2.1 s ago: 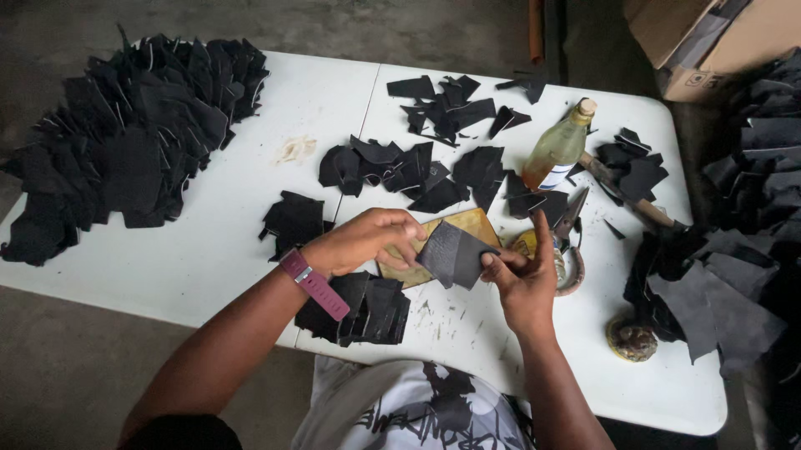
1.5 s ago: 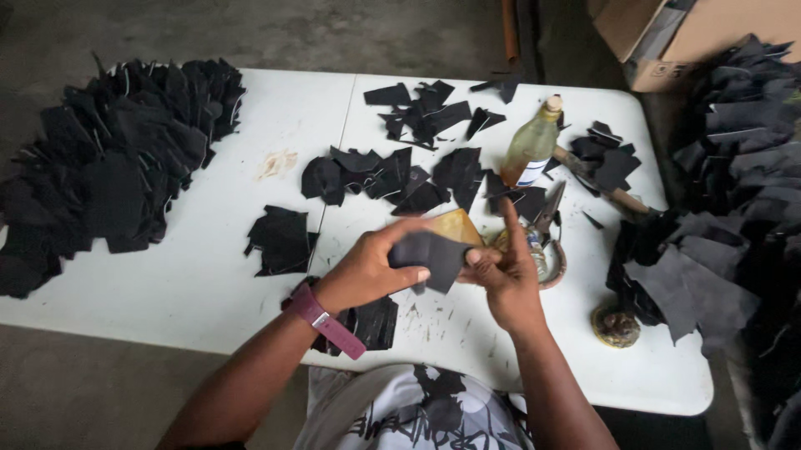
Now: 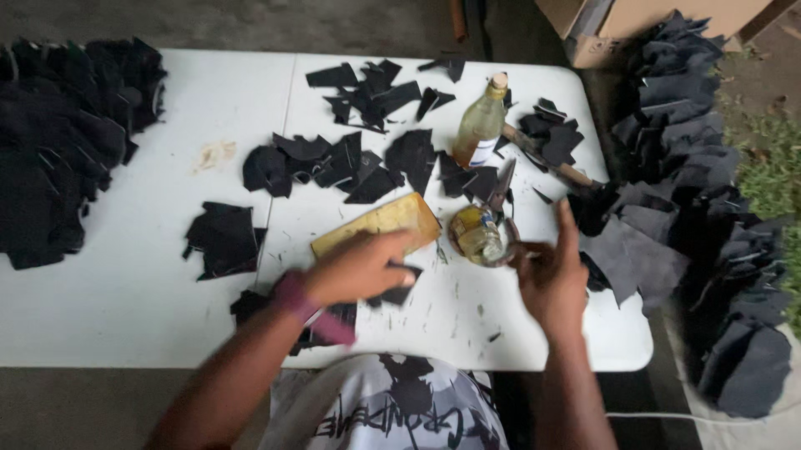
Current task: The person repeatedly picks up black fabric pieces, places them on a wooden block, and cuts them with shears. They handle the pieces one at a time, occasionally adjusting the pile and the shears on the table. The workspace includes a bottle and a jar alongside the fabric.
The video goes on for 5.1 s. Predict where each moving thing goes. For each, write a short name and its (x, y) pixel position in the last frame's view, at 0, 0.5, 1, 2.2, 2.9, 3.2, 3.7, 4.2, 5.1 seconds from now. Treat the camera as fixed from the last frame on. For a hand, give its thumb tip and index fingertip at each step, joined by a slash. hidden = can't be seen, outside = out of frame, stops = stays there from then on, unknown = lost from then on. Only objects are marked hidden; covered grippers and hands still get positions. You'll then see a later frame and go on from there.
small glass glue jar: (477, 235) (453, 249) (462, 254) (457, 260) (422, 250) (433, 242) (443, 267) (474, 255) (478, 248)
large metal shears: (497, 209) (489, 216) (535, 219) (551, 269) (490, 236) (486, 235) (486, 236) (484, 211) (484, 211)
black fabric piece: (396, 285) (397, 262) (398, 241) hidden (377, 288) (383, 283) hidden hidden (432, 276)
left hand: (405, 279)/(411, 250) (419, 246)/(464, 224) (418, 226)/(438, 210) (445, 239)/(471, 221) (408, 284)/(437, 231) (421, 279)/(444, 225) (415, 265)/(462, 250) (462, 239)/(481, 242) (437, 250)/(443, 248)
right hand: (517, 256)/(560, 201) (472, 239)/(522, 167) (530, 239)/(583, 173) (520, 295)/(582, 229) (490, 283)/(521, 219) (491, 290)/(518, 227) (490, 303)/(513, 242) (493, 282)/(524, 225) (458, 287)/(490, 226)

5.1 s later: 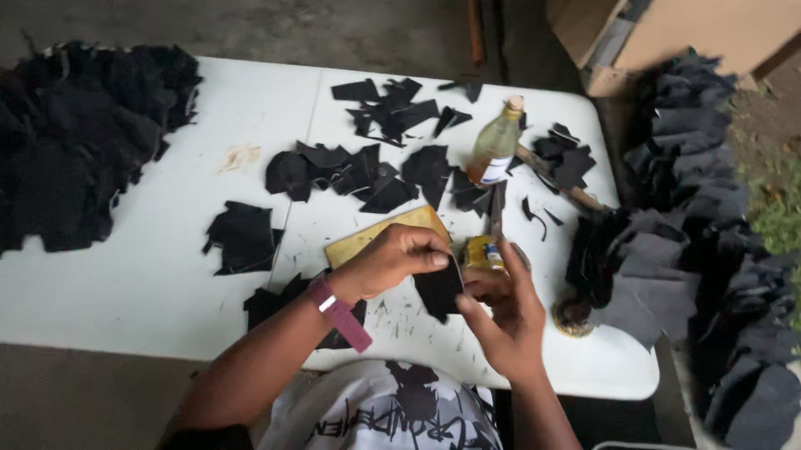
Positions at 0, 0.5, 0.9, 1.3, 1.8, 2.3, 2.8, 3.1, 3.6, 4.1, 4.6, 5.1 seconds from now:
black fabric piece: (439, 289) (436, 301) (434, 296) (455, 256) (444, 252) (440, 251) (439, 254) (437, 264) (374, 260) (280, 308) (268, 314) (268, 314)
left hand: (446, 263)/(452, 261) (453, 272)/(460, 273) (446, 262)/(452, 266) (441, 244)/(435, 198) (439, 256)/(451, 223) (439, 260)/(450, 222) (437, 267)/(449, 227) (436, 281)/(447, 240) (346, 267)/(351, 259) (272, 339)/(277, 335) (243, 249)/(230, 228) (266, 256)/(238, 224)
right hand: (465, 301)/(500, 242) (481, 322)/(476, 273) (479, 336)/(473, 291) (470, 270)/(518, 222) (480, 295)/(517, 238) (459, 310)/(461, 265) (460, 309)/(460, 268) (496, 280)/(508, 230) (423, 297)/(482, 205) (487, 302)/(539, 232) (529, 306)/(548, 282) (492, 324)/(497, 290)

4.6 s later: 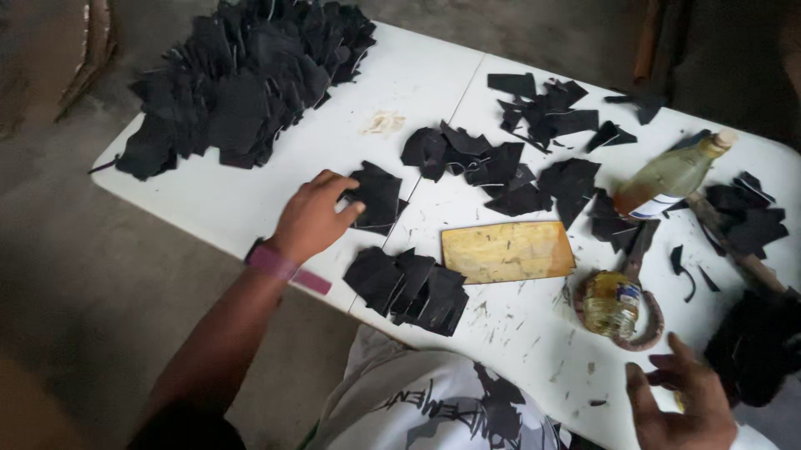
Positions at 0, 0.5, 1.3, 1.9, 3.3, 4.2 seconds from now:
black fabric piece: (376, 196) (371, 196) (396, 204) (466, 215) (496, 249) (496, 252)
left hand: (358, 208)/(352, 186) (373, 221)/(357, 184) (384, 192)/(384, 163) (445, 206)/(446, 196) (492, 240)/(504, 213) (493, 240)/(504, 216)
right hand: (631, 368)/(666, 351) (582, 371)/(599, 337) (587, 342)/(602, 344) (605, 371)/(619, 351) (525, 338)/(568, 283) (513, 334)/(560, 276)

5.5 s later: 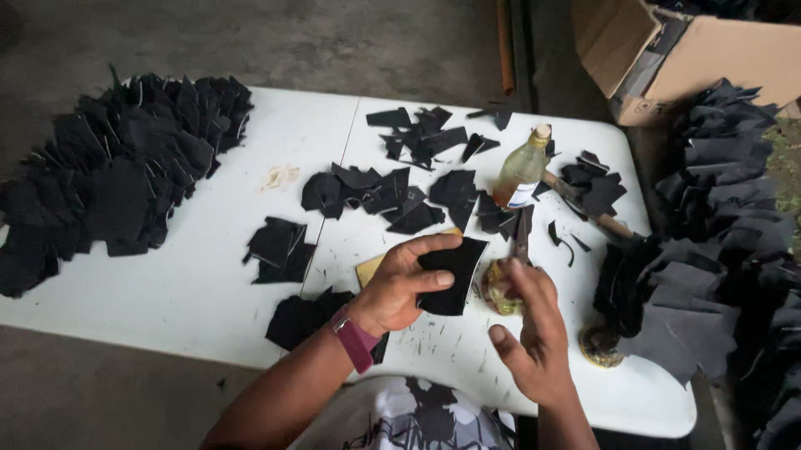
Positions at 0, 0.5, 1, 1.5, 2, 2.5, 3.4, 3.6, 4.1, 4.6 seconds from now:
black fabric piece: (451, 274) (455, 286) (451, 282) (429, 281) (437, 281) (451, 291) (456, 297) (454, 299) (455, 310) (315, 284)
left hand: (448, 280)/(460, 243) (449, 291)/(466, 254) (448, 285)/(462, 248) (426, 292)/(438, 257) (436, 293)/(445, 256) (447, 300)/(459, 267) (450, 305)/(463, 272) (451, 307)/(464, 274) (450, 320)/(468, 288) (282, 295)/(291, 290)
right hand: (489, 329)/(512, 260) (486, 319)/(505, 258) (476, 345)/(480, 297) (513, 343)/(515, 309) (507, 337)/(518, 312) (467, 387)/(457, 336) (472, 382)/(459, 339) (474, 368)/(472, 322) (498, 336)/(500, 290) (587, 346)/(606, 313)

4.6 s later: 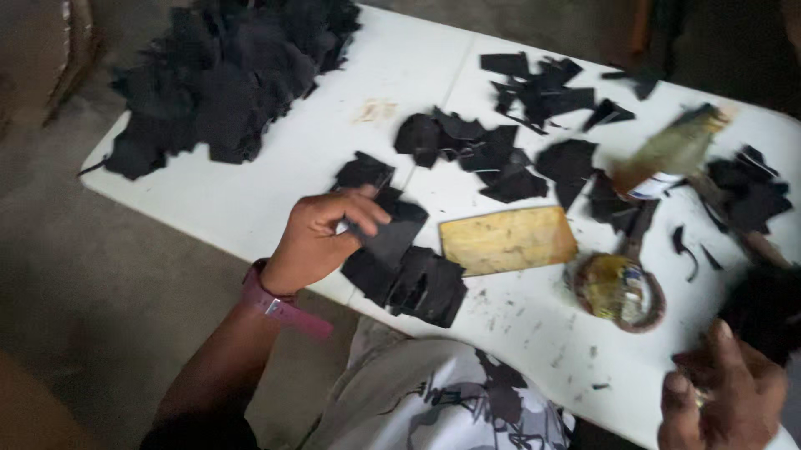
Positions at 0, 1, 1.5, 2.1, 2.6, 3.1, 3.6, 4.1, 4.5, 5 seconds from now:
black fabric piece: (392, 233) (365, 261) stops
black fabric piece: (364, 175) (359, 178) (367, 174) (488, 235) (494, 235) (510, 220) (552, 258) (552, 273) stops
left hand: (358, 235)/(369, 233) (356, 192)/(341, 166) (353, 166)/(355, 155) (482, 217)/(488, 204) (488, 218)/(489, 209) (500, 217)/(508, 181) (542, 274)/(571, 242) (535, 288)/(566, 256) (532, 283)/(561, 252) (530, 284)/(559, 250)
right hand: (678, 375)/(715, 346) (648, 386)/(660, 353) (621, 371)/(633, 331) (592, 345)/(605, 313) (594, 336)/(607, 323) (640, 371)/(667, 331) (610, 313)/(665, 261) (568, 330)/(595, 274) (544, 371)/(546, 321) (549, 334)/(572, 293)

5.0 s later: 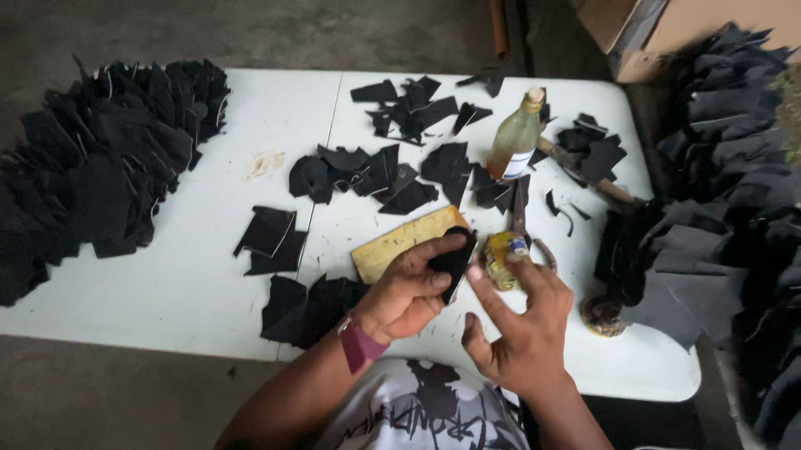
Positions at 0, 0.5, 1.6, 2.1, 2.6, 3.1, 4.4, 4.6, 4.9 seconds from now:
black fabric piece: (453, 260) (448, 251) (423, 239) (412, 237) (414, 243) (422, 232) (421, 244) stops
left hand: (443, 279)/(461, 241) (449, 271)/(457, 226) (410, 245)/(410, 209) (403, 233)/(405, 210) (404, 225)/(394, 224) (411, 223)/(404, 217) (405, 239)/(398, 234) stops
right hand: (470, 318)/(473, 276) (475, 355)/(460, 320) (517, 333)/(530, 286) (506, 341)/(515, 290) (490, 344)/(487, 294) (462, 321)/(482, 256) (456, 319)/(471, 253) stops

